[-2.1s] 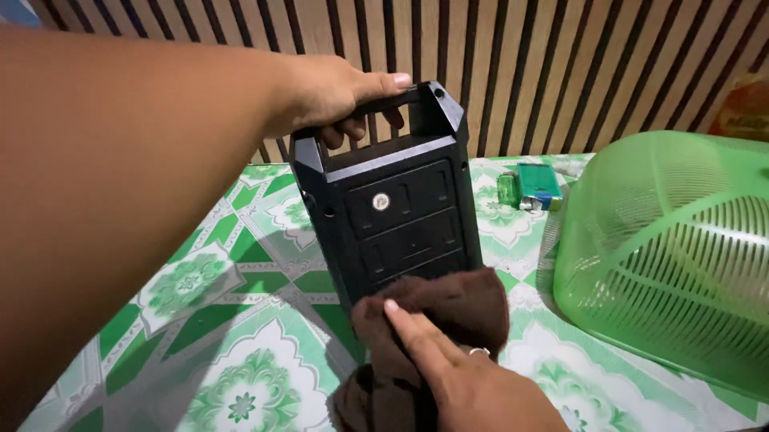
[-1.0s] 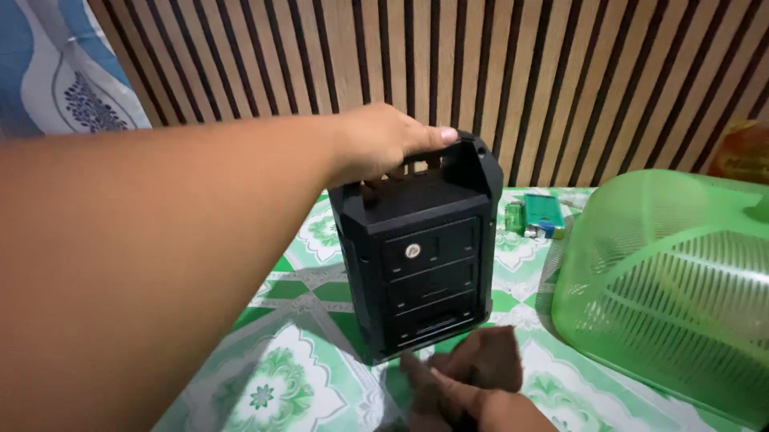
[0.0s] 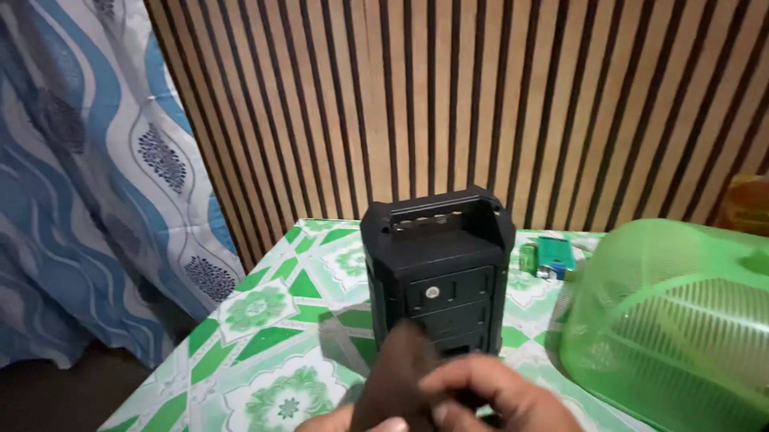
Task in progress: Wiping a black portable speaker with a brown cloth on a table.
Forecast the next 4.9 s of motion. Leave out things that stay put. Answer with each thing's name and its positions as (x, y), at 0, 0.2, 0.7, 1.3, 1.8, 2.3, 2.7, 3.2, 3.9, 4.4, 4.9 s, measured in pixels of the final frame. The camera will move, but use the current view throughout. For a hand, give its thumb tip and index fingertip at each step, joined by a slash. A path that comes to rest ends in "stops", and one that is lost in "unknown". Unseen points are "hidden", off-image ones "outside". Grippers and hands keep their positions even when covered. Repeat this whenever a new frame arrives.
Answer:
brown cloth: (402, 384) (366, 399) (352, 280) (362, 268) (350, 330) (350, 336) (355, 312) (355, 318) (363, 307) (359, 316) (361, 306)
left hand: (383, 401)/(394, 380) (325, 384)/(323, 378) (363, 186)/(368, 202) (373, 230)/(375, 209) (379, 349)/(359, 323) (381, 330)/(369, 302) (370, 274)/(360, 249) (376, 320)/(361, 295) (364, 287)/(355, 267) (365, 322)/(358, 298) (363, 292)/(361, 268)
right hand: (441, 409)/(437, 389) (436, 400)/(410, 378) (437, 331)/(416, 247) (427, 326)/(413, 240) (435, 325)/(415, 239) (436, 320)/(415, 239) (442, 317)/(414, 238) (439, 314)/(415, 237) (443, 314)/(413, 237) stops

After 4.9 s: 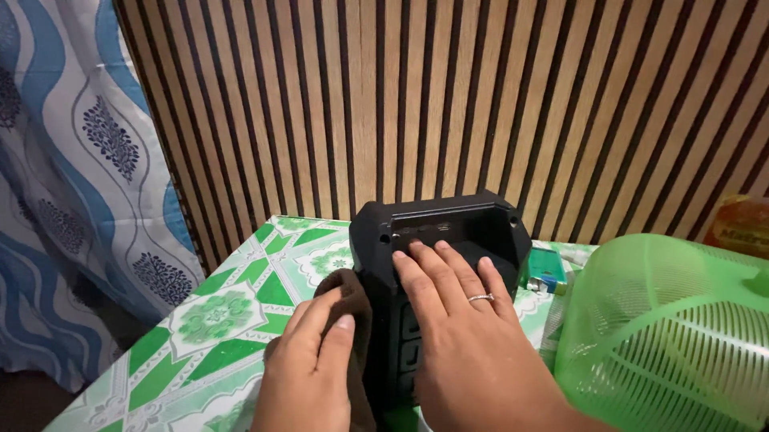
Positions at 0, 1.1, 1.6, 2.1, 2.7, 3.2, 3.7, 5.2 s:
brown cloth: (342, 330) (316, 348) (315, 357) (313, 363) (313, 364) hidden hidden (406, 377)
left hand: (347, 314)/(344, 284) (348, 382)/(354, 368) unknown
right hand: (442, 348)/(409, 255) (437, 347)/(408, 256) (443, 350)/(409, 257) (441, 350)/(408, 259) (440, 341)/(405, 259) (444, 341)/(407, 257) (437, 340)/(402, 253) (446, 392)/(429, 368)

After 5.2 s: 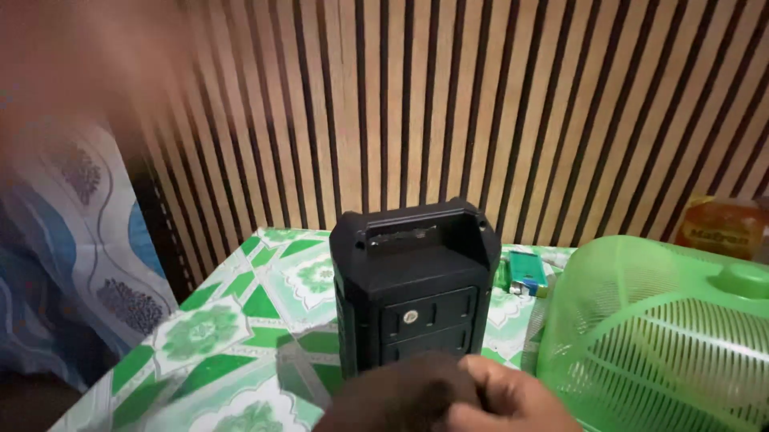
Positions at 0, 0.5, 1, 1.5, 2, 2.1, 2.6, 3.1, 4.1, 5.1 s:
black portable speaker: (413, 302) (413, 302) (413, 302) (413, 302) (414, 319) (413, 314) (403, 314) (406, 316) (412, 319) (404, 322)
brown cloth: (402, 398) (437, 378) (442, 343) (449, 300) (445, 300) (443, 299) (438, 293) (440, 297) (427, 320) (435, 337)
right hand: (443, 411)/(424, 387) (466, 362)/(461, 363) unknown

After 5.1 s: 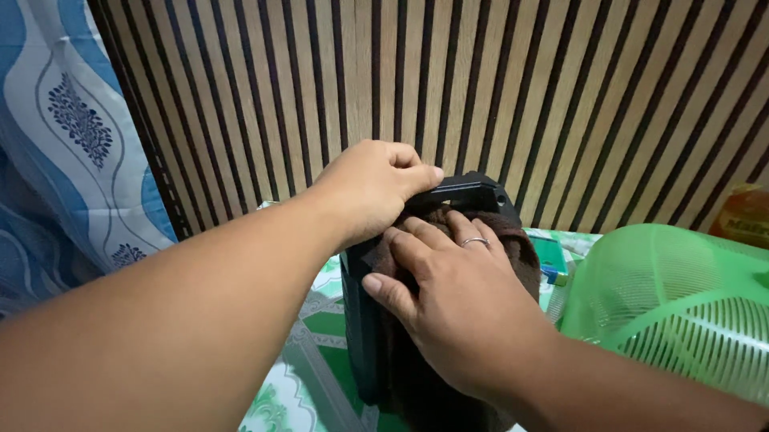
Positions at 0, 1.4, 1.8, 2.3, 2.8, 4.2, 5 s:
brown cloth: (447, 306) (450, 307) (451, 317) (489, 431) (442, 342) outside outside
left hand: (439, 174)/(422, 199) (439, 173)/(423, 197) (438, 172)/(426, 193) (446, 206)/(424, 195) (429, 214)/(413, 200) (420, 213)/(408, 199) (414, 213)/(404, 200)
right hand: (374, 282)/(394, 248) (397, 284)/(393, 235) (444, 297)/(410, 250) (495, 431)/(478, 385) (440, 363)/(410, 303) outside/(420, 386) outside/(444, 377)

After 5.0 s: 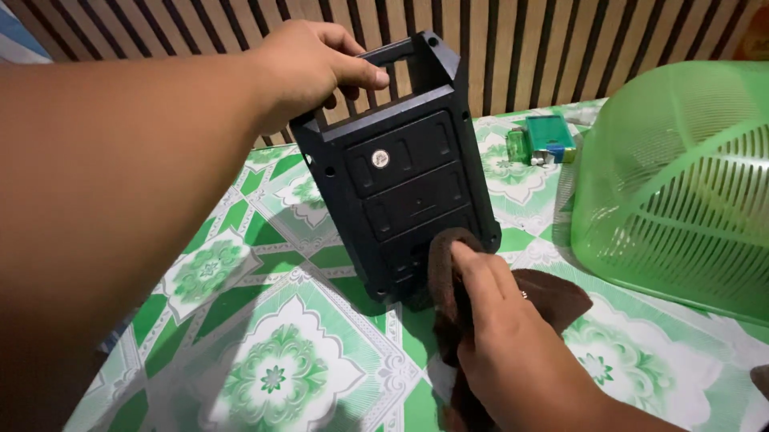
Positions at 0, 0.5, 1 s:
brown cloth: (493, 312) (496, 314) (509, 305)
right hand: (471, 352)/(452, 261) (461, 350)/(454, 245) (476, 325)/(427, 253)

